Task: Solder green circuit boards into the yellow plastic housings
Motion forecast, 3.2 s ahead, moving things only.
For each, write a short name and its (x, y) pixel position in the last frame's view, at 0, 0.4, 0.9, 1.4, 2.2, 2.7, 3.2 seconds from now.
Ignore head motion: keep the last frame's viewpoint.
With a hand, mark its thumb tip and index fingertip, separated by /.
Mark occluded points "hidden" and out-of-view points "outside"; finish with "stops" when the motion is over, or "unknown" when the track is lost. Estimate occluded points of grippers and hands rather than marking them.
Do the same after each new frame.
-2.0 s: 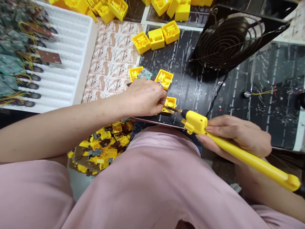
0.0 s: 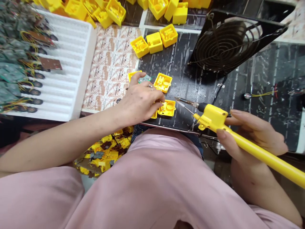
yellow soldering gun: (238, 141) (233, 144) (234, 143) (234, 142) (217, 150) (234, 143) (238, 137)
left hand: (160, 99)/(160, 104) (161, 103)/(159, 109) (158, 107)/(163, 108) (159, 98)/(158, 103) (159, 100)/(159, 105) (159, 100)/(156, 104) (133, 85)/(136, 87)
right hand: (208, 129)/(236, 110) (205, 133)/(222, 117) unknown

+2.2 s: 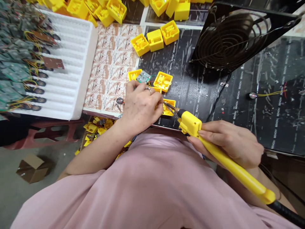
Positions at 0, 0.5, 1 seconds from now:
yellow soldering gun: (217, 153) (236, 146) (241, 139)
left hand: (159, 99)/(159, 105) (159, 99)/(156, 104) (132, 84)/(136, 86)
right hand: (187, 135)/(198, 142) (203, 135)/(218, 124) (214, 127)/(249, 110)

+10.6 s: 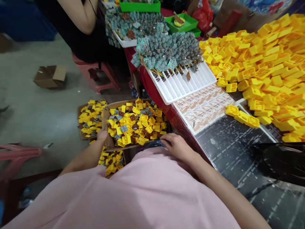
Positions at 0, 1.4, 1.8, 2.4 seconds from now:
cardboard box of yellow assemblies: (136, 124) (141, 121) (136, 121) (116, 139)
left hand: (115, 127)/(110, 128) (118, 138)/(116, 139) (118, 139)/(116, 139) (84, 172)/(86, 176)

